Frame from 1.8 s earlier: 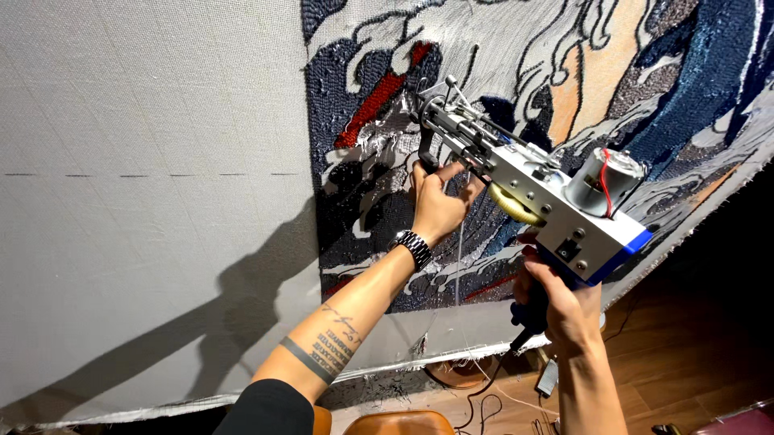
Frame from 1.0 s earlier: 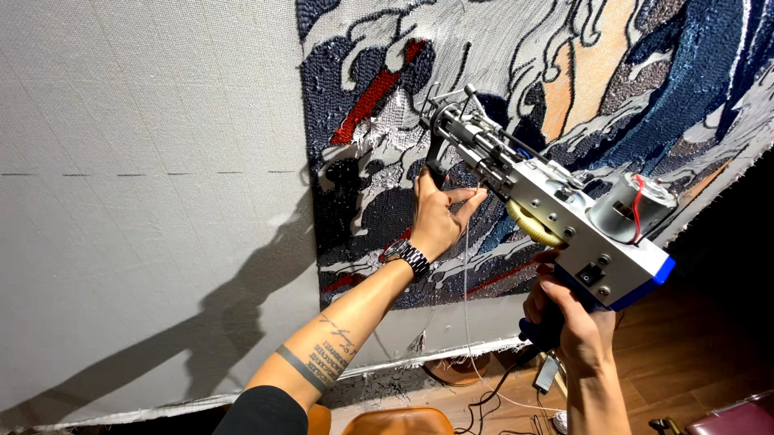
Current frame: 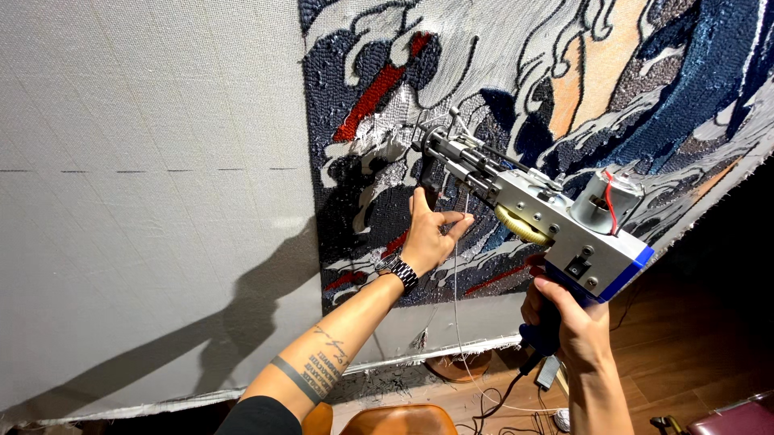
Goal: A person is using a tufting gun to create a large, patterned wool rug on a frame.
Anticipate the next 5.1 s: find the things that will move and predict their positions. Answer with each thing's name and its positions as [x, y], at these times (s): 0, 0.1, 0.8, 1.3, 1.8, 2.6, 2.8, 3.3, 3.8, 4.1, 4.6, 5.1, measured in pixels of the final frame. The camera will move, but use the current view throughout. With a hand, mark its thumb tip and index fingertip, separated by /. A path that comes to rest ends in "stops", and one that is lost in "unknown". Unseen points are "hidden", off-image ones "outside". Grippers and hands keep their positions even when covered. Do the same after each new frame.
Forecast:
silver and blue tufting gun: [548, 221] [544, 219] [524, 198] [505, 185] [505, 178] [514, 167] [514, 165] [526, 186] [559, 223] [546, 225] [541, 223] [530, 212]
white yarn strand: [456, 290] [457, 290] [457, 277] [444, 264] [439, 245] [455, 237] [454, 232] [441, 256] [463, 273] [456, 281] [449, 288] [444, 284]
left hand: [471, 221]/[468, 222] [470, 221]/[467, 222] [473, 221]/[455, 199] [462, 204]/[433, 178] [460, 197]/[429, 165] [473, 179]/[439, 149] [466, 178]/[437, 147] [461, 165]/[452, 166] [486, 182]/[483, 179] [478, 198]/[477, 196] [470, 211]/[466, 209] [471, 214]/[459, 202]
right hand: [538, 278]/[530, 264] [535, 278]/[527, 264] [513, 256]/[510, 249] [496, 240]/[492, 237] [497, 234]/[490, 228] [502, 223]/[498, 220] [501, 223]/[497, 227] [509, 239]/[509, 247] [543, 281]/[530, 261] [534, 282]/[529, 264] [532, 281]/[534, 265] [522, 267]/[514, 256]

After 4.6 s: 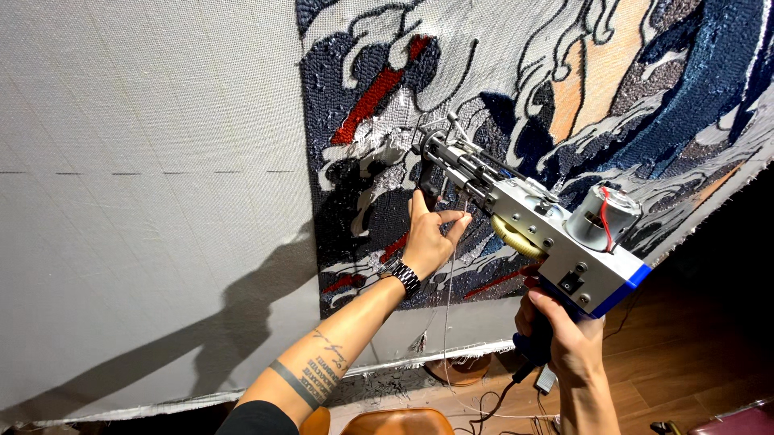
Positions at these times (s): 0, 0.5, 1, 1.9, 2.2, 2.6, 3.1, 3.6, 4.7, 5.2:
silver and blue tufting gun: [543, 232] [531, 221] [500, 195] [508, 181] [509, 175] [514, 177] [543, 221] [561, 240] [537, 233] [522, 207]
white yarn strand: [449, 296] [444, 291] [433, 276] [474, 223] [469, 244] [454, 249] [460, 278] [467, 290] [458, 297] [451, 285]
left hand: [471, 218]/[467, 215] [472, 222]/[460, 209] [458, 211]/[436, 185] [466, 192]/[432, 159] [462, 186]/[436, 153] [460, 170]/[440, 154] [473, 184]/[469, 188] [487, 197]/[488, 196] [473, 222]/[467, 212] [467, 215]/[456, 202]
right hand: [534, 291]/[536, 274] [523, 277]/[515, 266] [496, 252]/[494, 248] [498, 239]/[493, 237] [499, 231]/[494, 227] [501, 235]/[499, 237] [531, 279]/[527, 259] [548, 302]/[535, 280] [531, 289]/[522, 282] [512, 266]/[508, 260]

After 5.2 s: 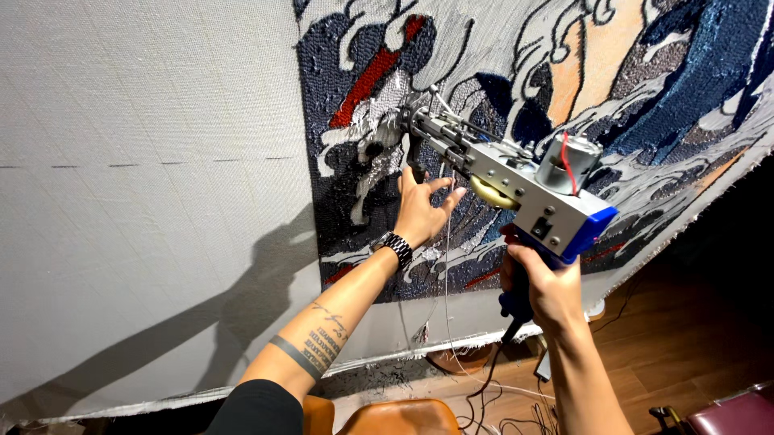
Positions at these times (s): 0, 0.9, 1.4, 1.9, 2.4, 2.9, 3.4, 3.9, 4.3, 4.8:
silver and blue tufting gun: [518, 188] [502, 184] [506, 178] [507, 176] [536, 209] [563, 222] [546, 220] [534, 211] [513, 193] [504, 186]
white yarn strand: [447, 268] [453, 269] [463, 249] [474, 243] [445, 259] [477, 272] [444, 280] [449, 276] [435, 268] [439, 262]
left hand: [463, 198]/[452, 186] [459, 187]/[441, 171] [461, 182]/[443, 162] [457, 165]/[444, 155] [468, 175]/[466, 173] [490, 184]/[490, 181] [474, 200]/[474, 202] [466, 199]/[467, 196] [462, 191]/[453, 181] [453, 183]/[438, 170]
right hand: [507, 246]/[503, 241] [493, 241]/[487, 234] [497, 238]/[491, 231] [495, 233]/[489, 227] [527, 264]/[514, 246] [549, 287]/[535, 259] [537, 281]/[535, 260] [530, 270]/[519, 253] [509, 253]/[507, 256] [500, 249]/[492, 244]

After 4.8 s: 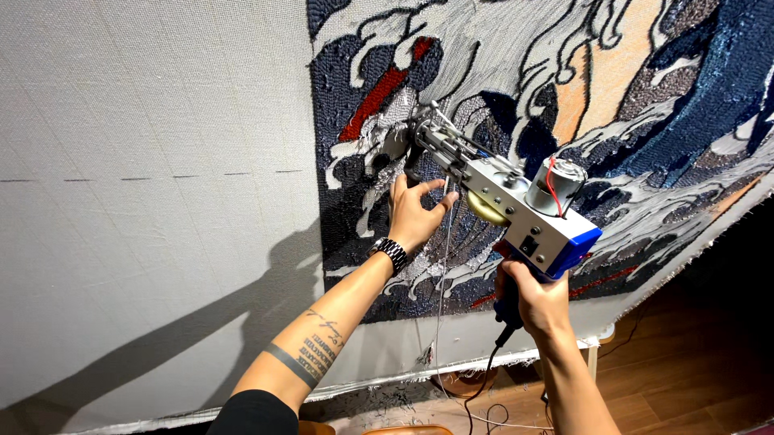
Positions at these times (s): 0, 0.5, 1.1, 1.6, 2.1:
white yarn strand: [443, 278] [463, 269] [481, 263] [469, 266] [483, 262]
left hand: [458, 200]/[443, 186] [464, 193]/[446, 175] [473, 186]/[457, 173] stops

